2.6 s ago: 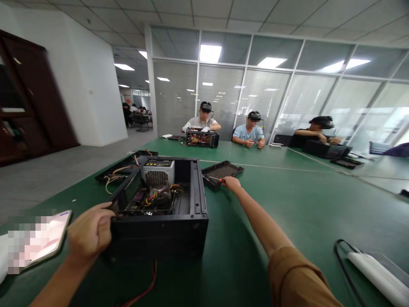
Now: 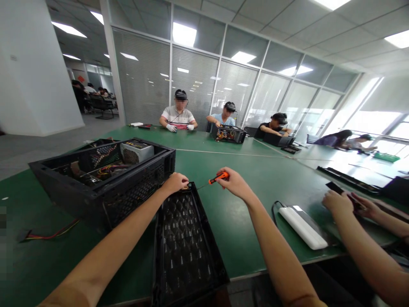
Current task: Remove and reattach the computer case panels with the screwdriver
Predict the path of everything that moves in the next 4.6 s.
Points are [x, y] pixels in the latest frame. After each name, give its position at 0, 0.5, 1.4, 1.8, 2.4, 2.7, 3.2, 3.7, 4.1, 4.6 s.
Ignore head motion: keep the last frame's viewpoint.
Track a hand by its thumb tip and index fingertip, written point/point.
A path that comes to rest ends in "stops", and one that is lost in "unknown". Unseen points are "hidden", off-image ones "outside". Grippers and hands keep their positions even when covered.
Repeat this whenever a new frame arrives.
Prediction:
orange-handled screwdriver: [219, 177] [199, 161] [196, 165] [197, 165] [196, 165] [194, 163] [194, 164] [198, 165] [211, 189] [212, 267]
black computer case with mesh front: [109, 179] [109, 179] [109, 179] [109, 179] [109, 179] [109, 179] [109, 179] [109, 179] [109, 179] [137, 167]
black perforated front panel: [185, 243] [185, 228] [185, 232] [186, 232] [186, 234] [186, 233] [186, 233] [187, 231] [184, 239] [153, 283]
right hand: [219, 180]/[217, 176] [198, 164]/[198, 158] [194, 168]/[195, 161] [192, 167]/[197, 162] [191, 168]/[196, 164] [191, 167]/[194, 165] [190, 169]/[192, 166] [191, 168]/[195, 168] [208, 193]/[208, 192] [220, 285]/[201, 248]

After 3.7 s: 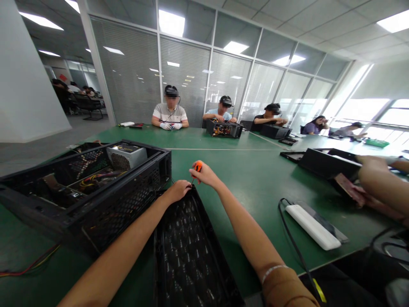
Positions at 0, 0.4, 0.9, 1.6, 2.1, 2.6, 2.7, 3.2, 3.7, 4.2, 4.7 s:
orange-handled screwdriver: [197, 168] [215, 197] [225, 295] [175, 207] [152, 170] [160, 181] [162, 184] [174, 199] [179, 219] [185, 203] [183, 203]
black computer case with mesh front: [95, 191] [95, 191] [128, 174] [160, 158] [158, 143] [160, 133] [161, 133] [161, 129] stops
black perforated front panel: [190, 252] [188, 293] hidden [164, 189] [163, 160] [166, 146] stops
left hand: [190, 190]/[193, 190] [184, 198]/[187, 197] unknown
right hand: [190, 172]/[194, 171] [212, 203]/[212, 201] outside/[209, 272] [163, 217]/[176, 207] [146, 174]/[153, 170] [156, 154]/[159, 152] [158, 154]/[161, 151] [171, 203]/[173, 197] [172, 222]/[176, 215] [178, 206]/[177, 200] [181, 206]/[177, 199]

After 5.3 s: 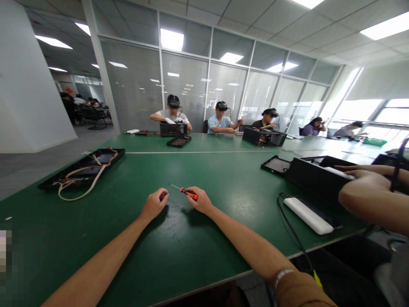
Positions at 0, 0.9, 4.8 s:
orange-handled screwdriver: [190, 194] [188, 197] [207, 212]
left hand: [168, 196]/[168, 197] [167, 196]/[167, 197] [123, 216]/[130, 208]
right hand: [188, 198]/[185, 192] [187, 202]/[183, 196] [194, 207]/[194, 220]

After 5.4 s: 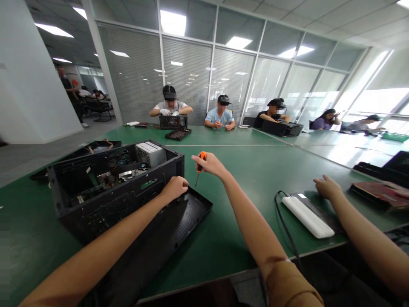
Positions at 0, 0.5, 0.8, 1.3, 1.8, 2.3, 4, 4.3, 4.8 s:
orange-handled screwdriver: [201, 162] [195, 169] [194, 169] [192, 167] [193, 165] [190, 168] [210, 232] [189, 235] [184, 198]
black computer case with green motherboard: [118, 189] [118, 189] [118, 189] [118, 189] [118, 189] [118, 189] [118, 189] [126, 183] [171, 154]
black solid front panel: [160, 243] [163, 233] [163, 232] [168, 231] [164, 234] [164, 236] [147, 252] [144, 246] [168, 191]
right hand: [193, 158]/[198, 167] [190, 171]/[191, 172] [188, 173]/[191, 173] [185, 173]/[191, 169] [188, 168]/[189, 167] [184, 175]/[187, 170] [203, 237]/[210, 226] [184, 243]/[187, 229] [181, 203]/[186, 197]

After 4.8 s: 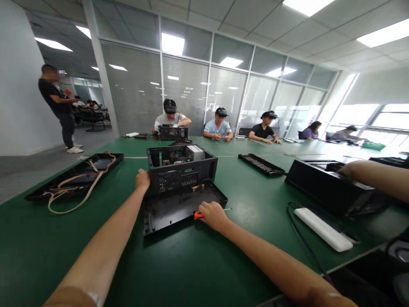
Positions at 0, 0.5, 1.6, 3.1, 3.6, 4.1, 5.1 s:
orange-handled screwdriver: [199, 215] [202, 180] [192, 168] hidden hidden hidden outside
black computer case with green motherboard: [182, 168] [184, 155] [180, 148] stops
black solid front panel: [182, 207] [191, 177] [185, 166] [189, 173] stops
black computer case with mesh front: [332, 188] [332, 188] [332, 188] [332, 188] [332, 188] [332, 188] [246, 188]
left hand: [148, 171]/[147, 173] [138, 185]/[139, 185] [147, 182]/[147, 185] unknown
right hand: [197, 220]/[202, 214] [199, 184]/[203, 181] [190, 171]/[193, 168] unknown

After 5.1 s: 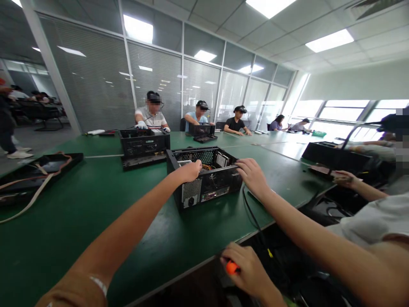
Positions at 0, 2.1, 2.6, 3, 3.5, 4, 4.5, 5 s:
orange-handled screwdriver: [232, 267] [121, 240] [176, 162] [162, 166] [158, 167] [159, 167] [158, 168] [156, 171]
black computer case with mesh front: [206, 175] [60, 197] stops
black perforated front panel: hidden [157, 240] [169, 240] stops
right hand: [227, 261]/[220, 261] [118, 250]/[132, 241] [169, 158]/[174, 165] [154, 166]/[159, 169] [153, 168]/[156, 168] [153, 171]/[157, 166] [151, 172]/[156, 167] [149, 175]/[155, 171]

